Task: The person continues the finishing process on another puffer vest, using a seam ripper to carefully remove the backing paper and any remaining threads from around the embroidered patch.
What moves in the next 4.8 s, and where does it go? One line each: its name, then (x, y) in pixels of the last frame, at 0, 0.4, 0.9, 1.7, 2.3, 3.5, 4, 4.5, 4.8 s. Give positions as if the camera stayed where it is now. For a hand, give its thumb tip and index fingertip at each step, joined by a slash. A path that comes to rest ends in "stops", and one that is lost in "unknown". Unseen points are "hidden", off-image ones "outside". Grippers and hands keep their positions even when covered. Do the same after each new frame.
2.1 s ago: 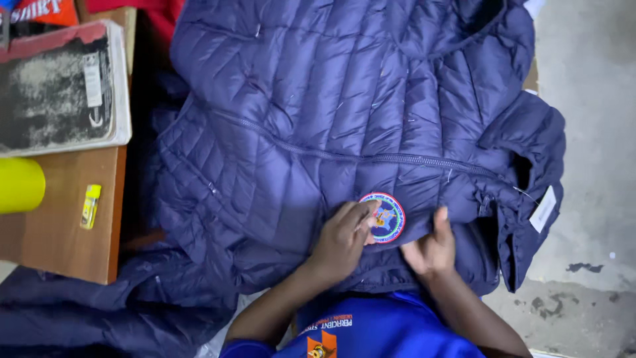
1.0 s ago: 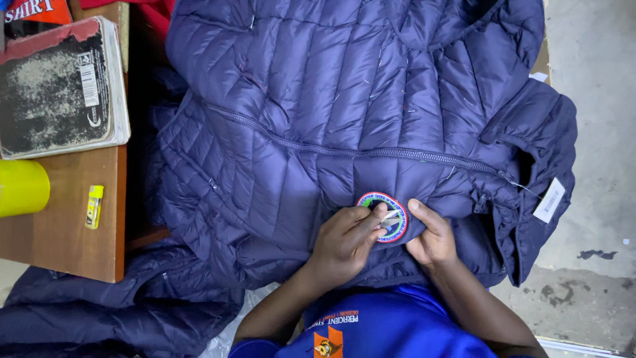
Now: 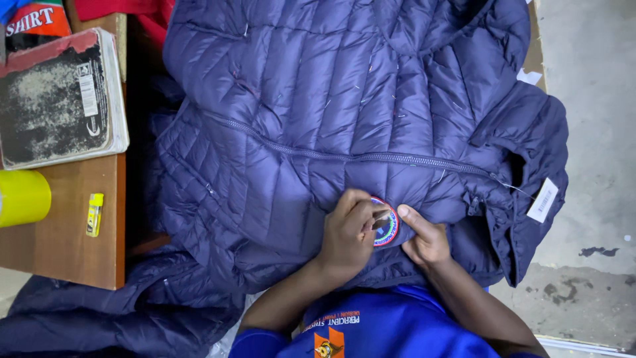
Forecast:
small metal thread snips: (376, 221) (355, 231) (380, 224) (374, 223) (375, 224) (335, 217) (363, 300) (332, 244) (331, 249)
left hand: (379, 210)/(385, 208) (368, 211)/(365, 212) (382, 215)/(387, 217) (364, 225)/(379, 210) (365, 228)/(378, 215) (339, 214)/(333, 184) (363, 313)/(386, 315) (342, 255)/(328, 215) (339, 254)/(334, 231)
right hand: (399, 213)/(397, 196) (394, 212)/(393, 194) (394, 214)/(394, 195) (395, 217)/(392, 196) (393, 217)/(391, 198) (396, 230)/(393, 210) (383, 237)/(384, 212) stops

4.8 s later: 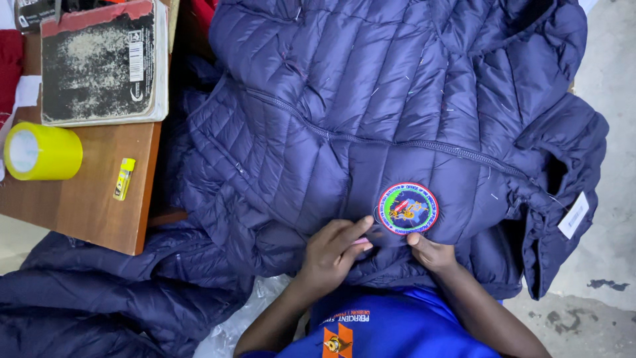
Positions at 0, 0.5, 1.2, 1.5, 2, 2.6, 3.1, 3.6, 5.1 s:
small metal thread snips: (364, 238) (363, 233) (365, 233) (365, 223) (367, 220) (365, 229) (326, 183) (381, 225) (383, 217)
left hand: (370, 244)/(370, 219) (359, 238)/(361, 222) (360, 240)/(363, 221) (359, 231)/(361, 213) (362, 227)/(364, 210) (376, 249)/(367, 207) (362, 227)/(379, 239) (372, 233)/(384, 212) (376, 226)/(381, 210)
right hand: (404, 234)/(408, 209) (408, 235)/(412, 207) (405, 236)/(411, 204) (405, 238)/(409, 201) (406, 238)/(408, 202) (403, 238)/(405, 201) (402, 238)/(397, 222) (395, 234)/(392, 216) (402, 240)/(399, 223)

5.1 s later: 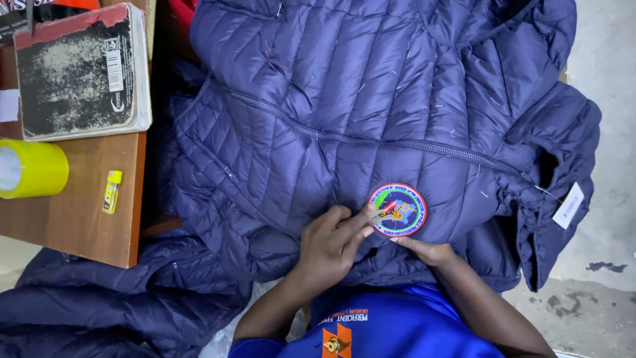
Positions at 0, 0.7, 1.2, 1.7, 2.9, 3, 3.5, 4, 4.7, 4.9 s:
small metal thread snips: (376, 219) (376, 218) (382, 208) (380, 208) (382, 204) (322, 202) (366, 223) (362, 224) (377, 241) (377, 238)
left hand: (369, 228)/(373, 211) (368, 226)/(377, 214) (375, 214)/(376, 194) (379, 212)/(378, 194) (390, 216)/(404, 192) (337, 183)/(332, 153) (362, 217)/(378, 201) (368, 236)/(367, 211) (376, 249)/(375, 229) (375, 246)/(374, 227)

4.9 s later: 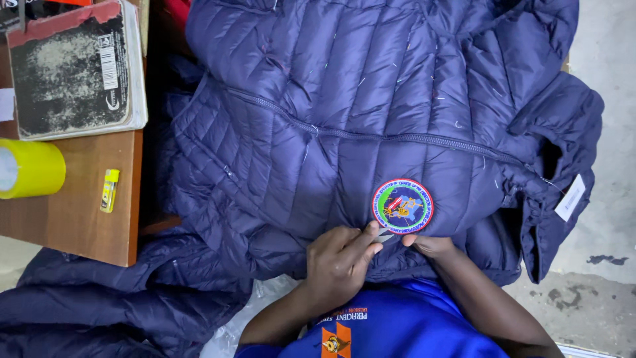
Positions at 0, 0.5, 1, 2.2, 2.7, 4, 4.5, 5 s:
small metal thread snips: (380, 237) (379, 238) (382, 237) (379, 234) (378, 235) (372, 240) (376, 214) (378, 212)
left hand: (378, 245)/(376, 226) (376, 245)/(378, 226) (378, 245)/(379, 225) (376, 239)/(378, 224) (378, 242)/(377, 222) (371, 250)/(370, 227) (376, 218)/(383, 216) (377, 215)/(386, 216)

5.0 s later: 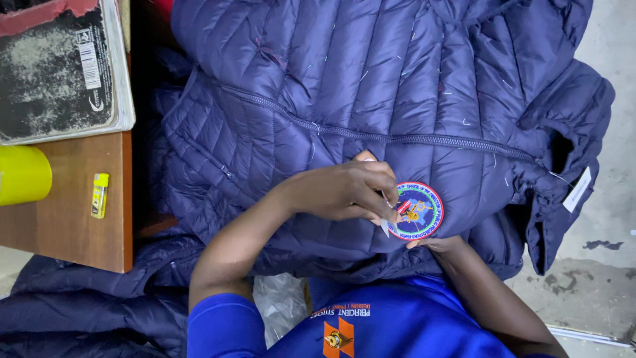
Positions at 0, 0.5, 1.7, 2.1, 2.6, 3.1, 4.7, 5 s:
small metal thread snips: (385, 221) (393, 215) (391, 222) (392, 222) (390, 224) (390, 223) (361, 240) (372, 247)
left hand: (385, 225)/(394, 225) (390, 217)/(396, 220) (388, 219)/(397, 224) (390, 217)/(398, 223) (386, 222)/(395, 222) (387, 223)/(397, 224) (358, 248)/(360, 228) (366, 252)/(364, 236)

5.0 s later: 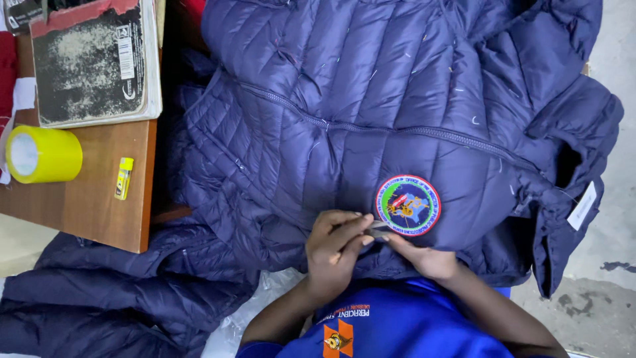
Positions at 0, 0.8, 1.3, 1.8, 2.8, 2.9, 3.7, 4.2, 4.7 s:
left hand: (367, 233)/(366, 216) (379, 234)/(372, 224) (377, 233)/(372, 224) (376, 229)/(372, 223) (382, 245)/(373, 225) (383, 244)/(375, 225) (387, 243)/(379, 225) (381, 238)/(372, 224) (379, 237)/(373, 225)
right hand: (390, 242)/(392, 213) (403, 244)/(392, 230) (400, 243)/(390, 229) (400, 240)/(391, 226) (411, 238)/(404, 228) (411, 238)/(405, 227) (435, 245)/(433, 232) (409, 230)/(409, 215) (396, 232)/(399, 214)

